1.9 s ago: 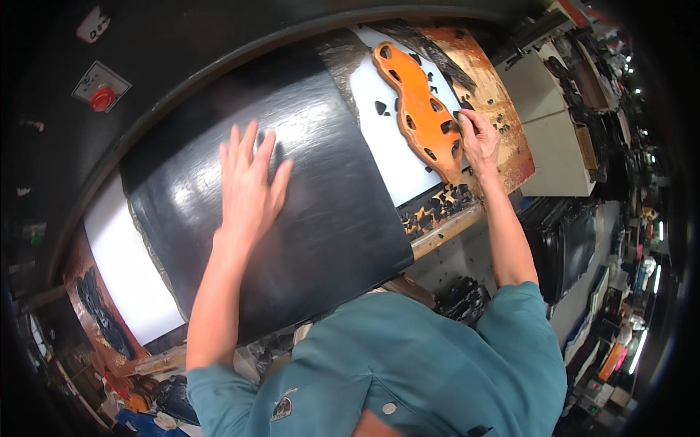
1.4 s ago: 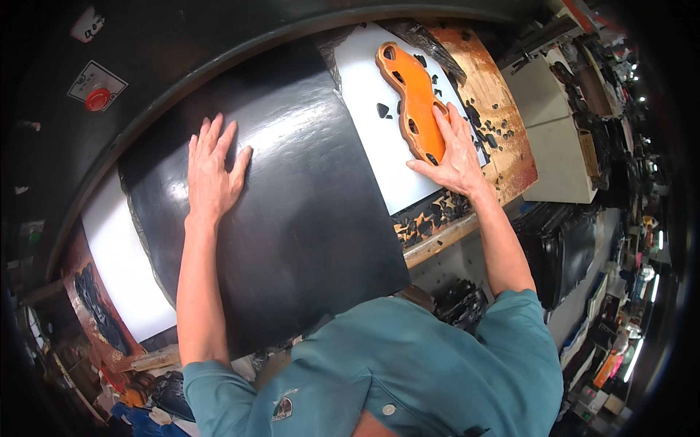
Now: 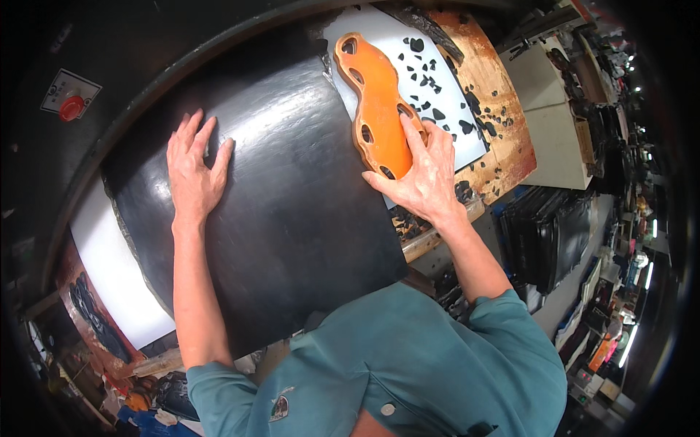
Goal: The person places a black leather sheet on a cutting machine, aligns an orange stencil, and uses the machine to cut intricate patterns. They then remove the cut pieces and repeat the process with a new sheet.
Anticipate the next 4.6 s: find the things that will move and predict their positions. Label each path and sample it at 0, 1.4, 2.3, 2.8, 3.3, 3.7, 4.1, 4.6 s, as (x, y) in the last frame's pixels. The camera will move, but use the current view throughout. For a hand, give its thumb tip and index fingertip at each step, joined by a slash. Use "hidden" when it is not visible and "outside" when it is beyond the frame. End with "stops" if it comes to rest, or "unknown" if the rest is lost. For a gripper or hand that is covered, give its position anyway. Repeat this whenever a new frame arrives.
orange cutting die stencil: (377, 105) (303, 175) (303, 175) (303, 175) (291, 109) (304, 116) (304, 111) (211, 168)
black leather sheet: (257, 191) (258, 195) (255, 197) (256, 197) (255, 179) (267, 144) stops
left hand: (226, 142)/(210, 118) (187, 139)/(193, 132) (192, 138)/(195, 131) (202, 126)/(197, 112) (220, 203)/(198, 167) (227, 151)/(210, 126) (197, 214)/(171, 189) (196, 246)/(173, 226)
right hand: (372, 179)/(402, 114) (376, 52)/(387, 39) (333, 76)/(328, 57) (356, 178)/(360, 115) (322, 169)/(320, 103) (332, 182)/(329, 117) (333, 179)/(328, 115) (262, 234)/(244, 170)

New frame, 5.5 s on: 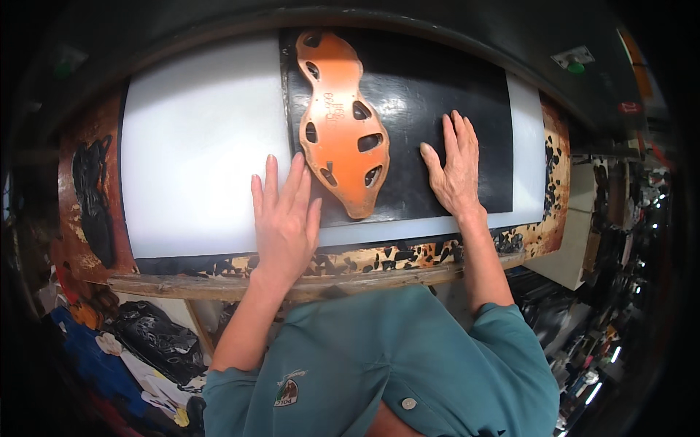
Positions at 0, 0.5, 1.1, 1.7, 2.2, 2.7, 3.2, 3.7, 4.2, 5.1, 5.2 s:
orange cutting die stencil: (340, 122) (340, 122) (340, 122) (340, 122) (340, 122) (336, 127) (374, 123) (424, 127) (403, 125) (355, 144) (355, 144)
black leather sheet: (399, 129) (391, 145) stops
wooden sliding tray with white cutting board: (323, 158) (343, 163) (353, 187) (337, 192) (331, 196) (310, 169) (310, 169) (310, 169) (310, 169) (367, 193) (365, 200)
left hand: (310, 201)/(303, 168) (315, 253)/(318, 244) (329, 252)/(316, 265) (334, 241)/(313, 249) (335, 249)/(321, 260) (314, 228)/(317, 212) (315, 181)/(310, 147) (348, 203)/(331, 160) (348, 204)/(335, 158) (348, 266)/(344, 272) (344, 263)/(338, 272)
right hand: (411, 150)/(435, 117) (426, 168)/(444, 144) (560, 195)/(549, 191) (465, 220)/(467, 217) (470, 225)/(469, 226) (326, 192)/(359, 121) (370, 176)/(376, 114) (435, 177)/(428, 119) (390, 192)/(405, 138) (467, 180)/(472, 166) (484, 179)/(487, 170)

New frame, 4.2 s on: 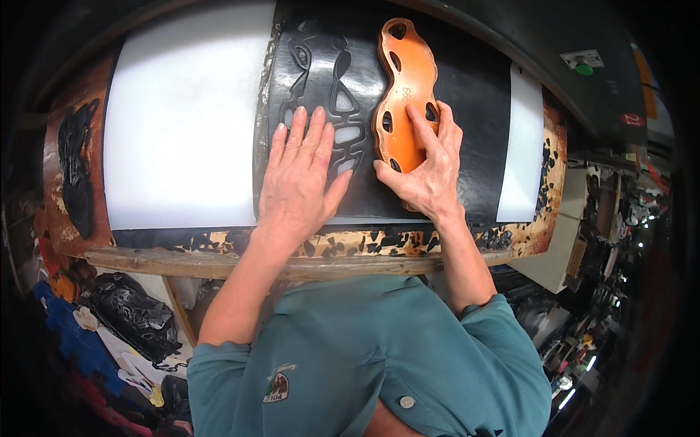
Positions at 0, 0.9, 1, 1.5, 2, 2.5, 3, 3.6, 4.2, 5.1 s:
orange cutting die stencil: (406, 101) (353, 115) (353, 115) (353, 115) (353, 115) (353, 115) (353, 115) (364, 168) (396, 189) (459, 214)
wooden sliding tray with white cutting board: (317, 137) (361, 166) (358, 173) (361, 199) (362, 199) (359, 219) (339, 251) (338, 274) stops
left hand: (339, 173)/(331, 122) (333, 241)/(329, 247) (329, 237)/(323, 245) (320, 218)/(306, 230) (317, 216)/(303, 227) (317, 247)/(307, 259) (323, 320)/(319, 327) (338, 294)/(336, 278) (395, 322)/(394, 300) (375, 303)/(386, 291)
right hand: (386, 166)/(409, 110) (469, 164)/(476, 150) (487, 166)/(490, 157) (516, 219)/(512, 217) (466, 219)/(467, 219) (455, 245)/(453, 241) (402, 275)/(405, 274) (351, 301)/(387, 273) (407, 328)/(416, 269) (442, 334)/(458, 281)

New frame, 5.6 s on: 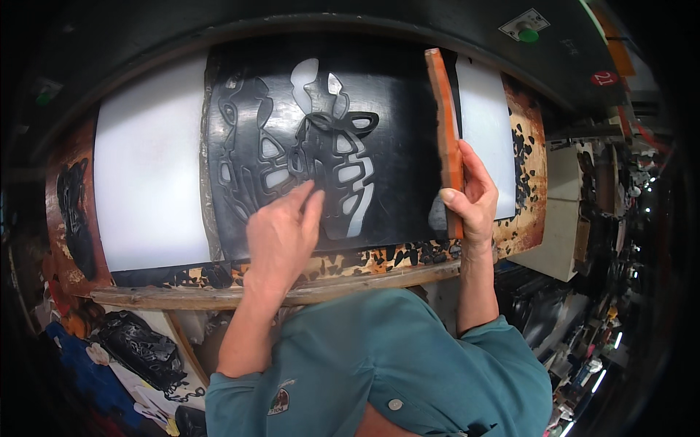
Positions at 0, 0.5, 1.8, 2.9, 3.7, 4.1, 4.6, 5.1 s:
orange cutting die stencil: (446, 140) (411, 129) (403, 153) hidden (412, 150) (406, 113) (437, 121) (502, 132)
wooden sliding tray with white cutting board: (304, 166) (304, 166) (321, 186) (327, 197) (303, 175) (303, 156) stops
left hand: (317, 194)/(307, 179) (332, 115)/(329, 87) (348, 262)/(341, 268) (341, 247)/(326, 257) (359, 259)/(348, 267) (382, 232)/(378, 226) (386, 160)/(376, 130) (411, 178)/(400, 139)
right hand: (442, 192)/(455, 144) (397, 194)/(422, 147) (423, 153)/(434, 139) (437, 228)/(439, 229) (433, 189)/(458, 161) (392, 185)/(425, 123) (444, 161)/(440, 114) (516, 162)/(489, 126)

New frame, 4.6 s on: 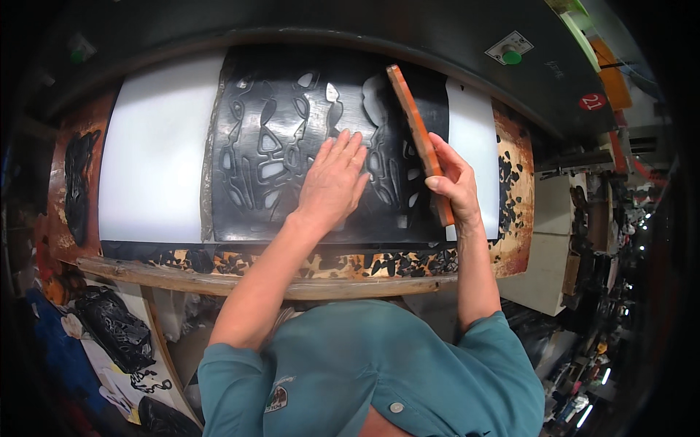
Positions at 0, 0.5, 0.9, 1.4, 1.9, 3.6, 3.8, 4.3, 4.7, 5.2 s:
orange cutting die stencil: (420, 140) (486, 155) (531, 168) (485, 167) (479, 182) stops
black openwork leather cutout: (252, 153) (252, 153) (252, 153) (252, 153) (252, 153) (258, 139) (252, 133) (265, 145) (331, 97) (290, 141)
branched black leather offcut: hidden hidden hidden hidden hidden hidden hidden (227, 147) (228, 136) (230, 122)
left hand: (369, 176)/(363, 146) (393, 196)/(386, 157) (394, 196)/(387, 157) (398, 185)/(391, 158) (231, 201)/(206, 189) (292, 166)/(266, 154) (285, 165)/(267, 166) (220, 165)/(247, 163) (263, 158)/(258, 149) (244, 139)/(258, 146)
right hand: (425, 180)/(427, 135) (499, 186)/(476, 150) (552, 209)/(518, 157) (476, 189)/(493, 173) (286, 223)/(280, 184) (294, 143)/(285, 155) (291, 146)/(281, 165) (301, 145)/(286, 159) (396, 109)/(376, 115) (321, 141)/(308, 154)

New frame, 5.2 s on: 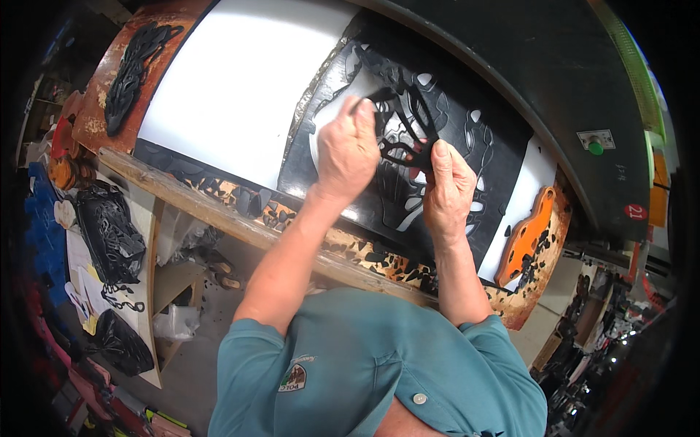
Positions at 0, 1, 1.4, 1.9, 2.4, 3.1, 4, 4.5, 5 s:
black openwork leather cutout: (407, 129) (420, 184) (444, 184) (447, 166) (440, 167) (565, 219) (476, 206) (483, 203) (509, 204)
black openwork leather cutout: (410, 180) (420, 190) (459, 191) (468, 178) (464, 175) (565, 219) (491, 212) (501, 212) (532, 214)
black openwork leather cutout: (476, 158) (476, 158) (476, 158) (476, 158) (476, 158) (476, 158) (476, 158) (476, 158) (514, 202)
branched black leather offcut: (355, 82) (365, 126) stops
branched black leather offcut: hidden hidden hidden hidden (426, 151) (394, 104) (440, 154) stops
left hand: (363, 105)/(368, 118) (334, 186)/(330, 171) (377, 199)/(378, 198) (457, 196)/(432, 190) (434, 169)/(423, 185) (333, 108)/(340, 122) (459, 228)/(453, 237) (455, 220)/(452, 229) (407, 216)/(407, 199)
right hand: (435, 144)/(413, 148) (393, 239)/(413, 208) (473, 191)/(448, 196) (471, 188)/(451, 199) (464, 183)/(439, 191) (576, 232)/(572, 224) (444, 251)/(462, 232) (467, 239)/(468, 230) (525, 227)/(510, 225)

